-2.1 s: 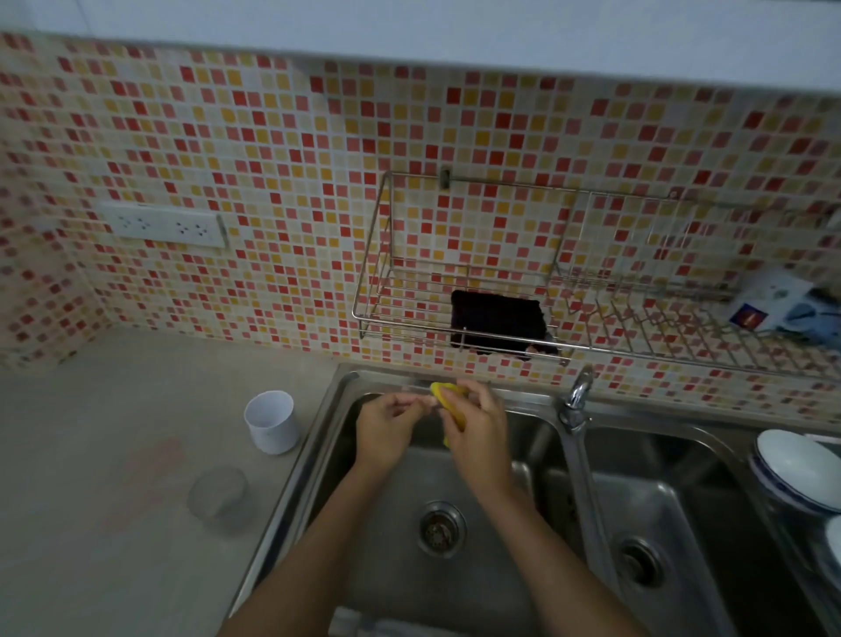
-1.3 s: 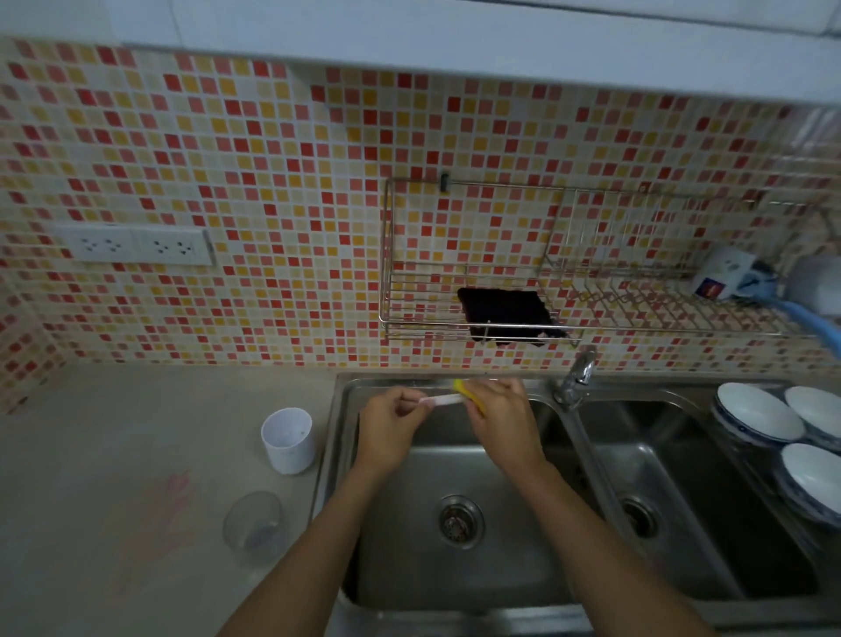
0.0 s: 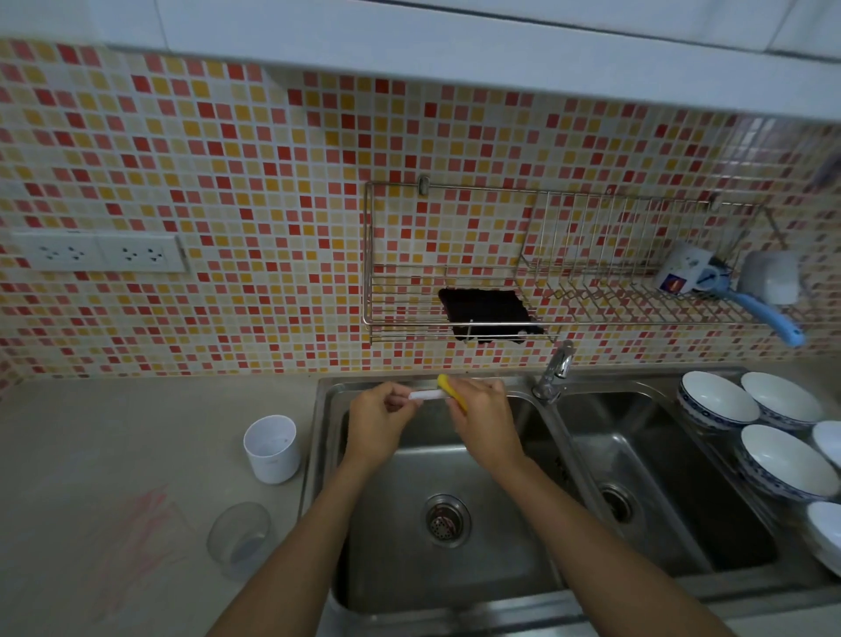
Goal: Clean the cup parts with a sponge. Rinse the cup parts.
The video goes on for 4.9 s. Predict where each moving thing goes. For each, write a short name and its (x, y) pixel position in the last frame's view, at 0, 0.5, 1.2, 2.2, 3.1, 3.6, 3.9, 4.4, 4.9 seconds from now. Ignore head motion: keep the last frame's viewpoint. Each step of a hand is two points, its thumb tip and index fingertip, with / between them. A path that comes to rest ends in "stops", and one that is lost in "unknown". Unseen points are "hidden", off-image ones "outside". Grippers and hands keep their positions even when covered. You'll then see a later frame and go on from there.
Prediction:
yellow and green sponge: (452, 390) (431, 401) (442, 394) (486, 397) (526, 403) (570, 402) (550, 406) (580, 432) (561, 453)
small white plastic tube: (424, 395) (417, 402) (426, 396) (476, 403) (519, 399) (554, 407) stops
left hand: (418, 401)/(417, 396) (420, 403)/(420, 408) (430, 399)/(427, 394) (470, 412)/(470, 398) (511, 395)/(515, 392) (543, 400)/(543, 394) (557, 400)/(554, 394) (557, 399)/(556, 391) (547, 400)/(552, 391)
right hand: (444, 400)/(439, 378) (431, 421)/(424, 390) (438, 405)/(433, 378) (491, 410)/(483, 393) (534, 415)/(527, 389) (574, 406)/(570, 380) (551, 410)/(547, 379) (585, 432)/(580, 412) (560, 434)/(557, 426)

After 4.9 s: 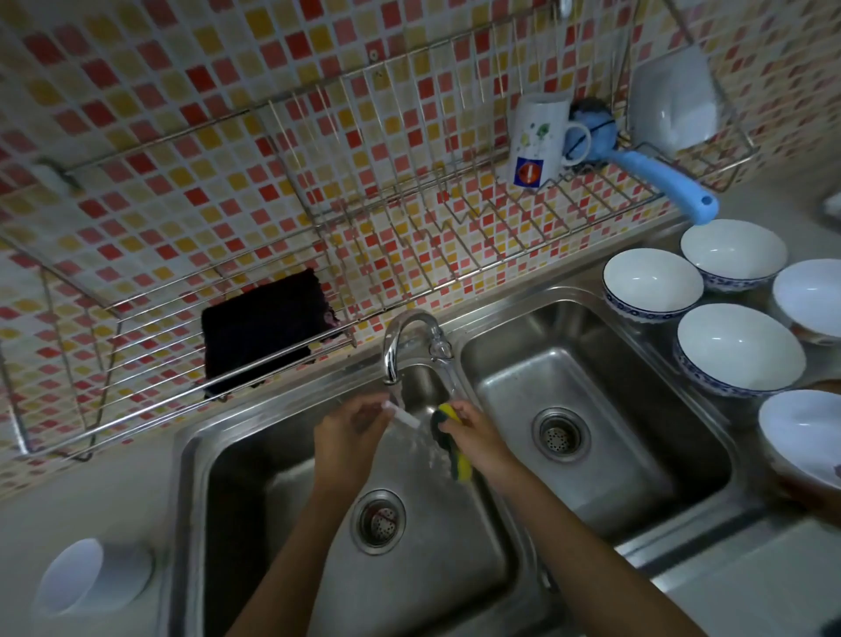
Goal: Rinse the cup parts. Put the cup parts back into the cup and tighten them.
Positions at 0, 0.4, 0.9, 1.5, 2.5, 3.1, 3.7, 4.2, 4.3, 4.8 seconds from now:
yellow and green sponge: (451, 443) (417, 440) (422, 399) (448, 377) (145, 384) (149, 369) (175, 363) stops
small white plastic tube: (402, 415) (353, 452) (363, 450) (327, 457) (168, 546) outside (33, 597) (63, 579) (60, 575) hidden
white plastic cup top: (95, 577) (95, 577) (95, 577) (95, 577) (95, 577) (95, 577) (94, 576) (119, 558) (124, 552) (138, 624)
left hand: (388, 413)/(391, 399) (333, 449)/(333, 441) (343, 446)/(338, 441) (310, 459)/(305, 452) (145, 549)/(144, 538) outside (28, 597)/(29, 589) (53, 581)/(63, 568) (47, 577)/(64, 564) outside
right hand: (439, 426)/(436, 415) (399, 424)/(396, 413) (413, 392)/(406, 397) (433, 380)/(431, 366) (85, 400)/(116, 385) (100, 363)/(125, 389) outside/(64, 560) (45, 636)/(77, 554) outside/(82, 556) outside/(74, 624)

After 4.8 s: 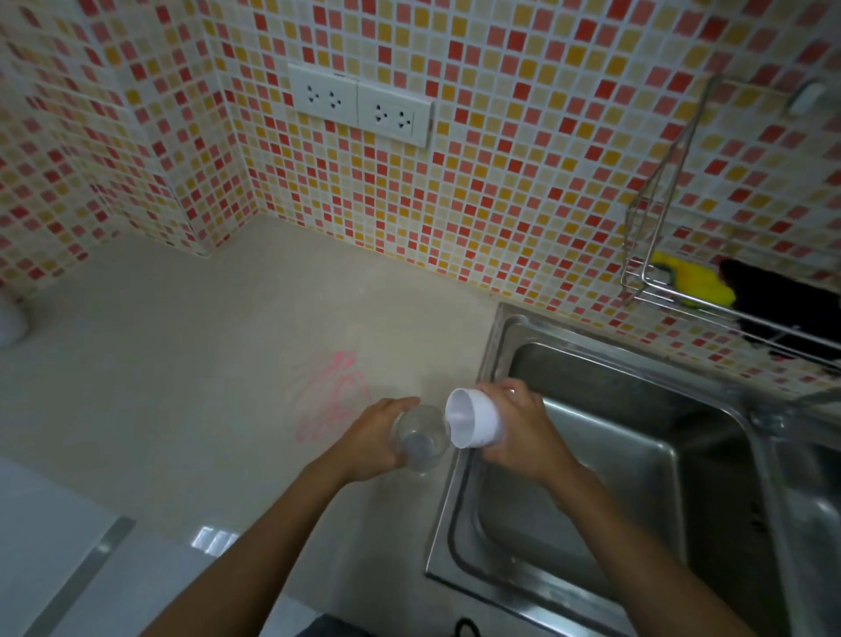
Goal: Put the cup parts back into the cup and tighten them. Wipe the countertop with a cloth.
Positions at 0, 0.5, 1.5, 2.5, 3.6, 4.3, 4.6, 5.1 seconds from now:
white plastic cup top: (474, 418) (429, 425) (421, 420) (416, 430) hidden hidden (462, 443) (462, 443)
black cloth: (784, 311) (784, 311) (784, 311) (784, 311) (797, 313) (760, 306) (760, 263) (644, 323)
left hand: (411, 460)/(414, 400) (426, 462)/(419, 407) (440, 453)/(419, 396) (421, 460)/(419, 404) (780, 274)/(752, 220) (775, 291)/(732, 240) (758, 302)/(733, 248) (493, 379)/(469, 327)
right hand: (479, 453)/(475, 387) (426, 450)/(426, 378) (425, 393)/(418, 384) (418, 394)/(419, 379) (774, 280)/(811, 260) (752, 313)/(767, 284) (804, 281)/(821, 261) (698, 363)/(709, 342)

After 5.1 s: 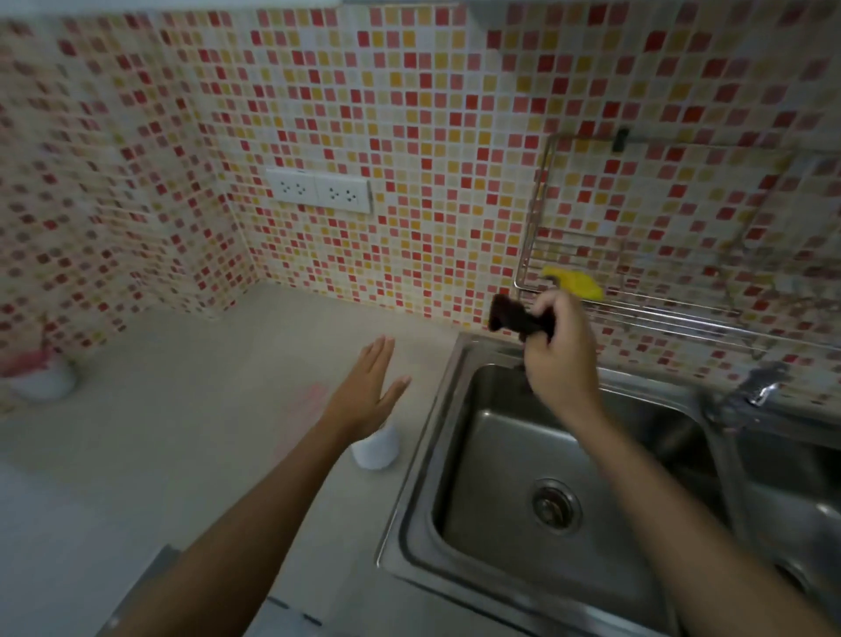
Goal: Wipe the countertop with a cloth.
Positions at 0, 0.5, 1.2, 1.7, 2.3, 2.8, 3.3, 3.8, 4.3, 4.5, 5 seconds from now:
white plastic cup top: (376, 445) (378, 401) (241, 355) (201, 354) (215, 348) (176, 346) (204, 348) (236, 338) (249, 362) (248, 354) (256, 352)
black cloth: (520, 319) (431, 460) (288, 484) (302, 474) (310, 490) (333, 365) (335, 374) (323, 489) (408, 368) (358, 501) (412, 363)
left hand: (405, 377)/(389, 339) (401, 444)/(374, 390) (274, 386)/(246, 344) (229, 379)/(201, 346) (242, 368)/(212, 341) (204, 364)/(170, 339) (228, 364)/(198, 342) (258, 355)/(228, 329) (267, 383)/(244, 351) (266, 375)/(244, 344) (271, 375)/(251, 341)
right hand: (538, 338)/(532, 318) (421, 481)/(416, 464) (243, 505)/(242, 481) (264, 475)/(275, 445) (268, 491)/(285, 455) (299, 361)/(318, 343) (303, 371)/(315, 352) (277, 494)/(291, 456) (376, 360)/(398, 346) (317, 487)/(344, 455) (379, 351)/(404, 339)

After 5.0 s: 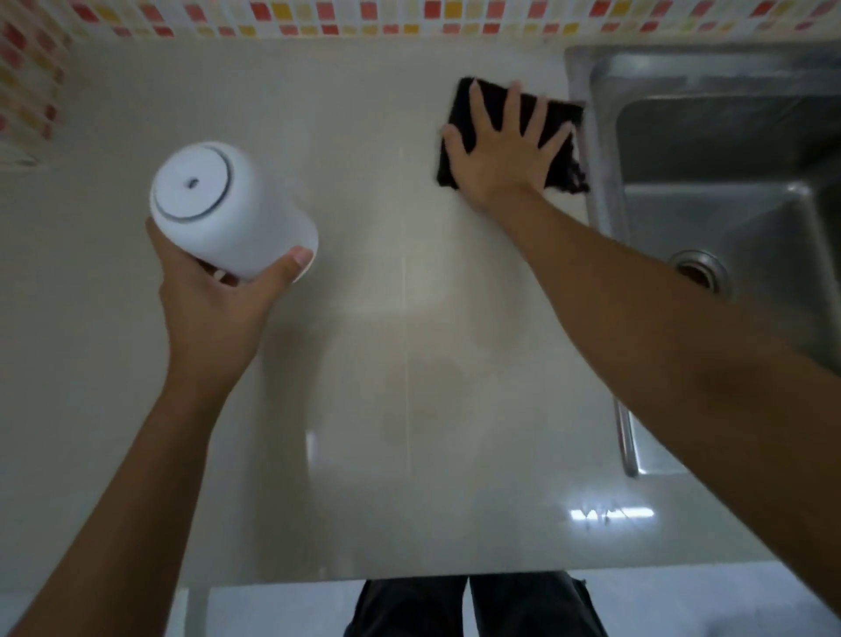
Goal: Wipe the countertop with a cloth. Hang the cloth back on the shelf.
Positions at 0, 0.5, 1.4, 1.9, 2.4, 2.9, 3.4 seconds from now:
white plastic cup top: (230, 213) (369, 220) (402, 233) stops
black cloth: (511, 137) (530, 418) (541, 399) (721, 298) outside outside outside
left hand: (300, 253)/(194, 189) (420, 263)/(335, 187) (492, 354)/(467, 328) (653, 266)/(642, 249) unknown
right hand: (448, 130)/(477, 91) (476, 455)/(466, 384) (568, 344)/(568, 297) (805, 260)/(775, 241) unknown

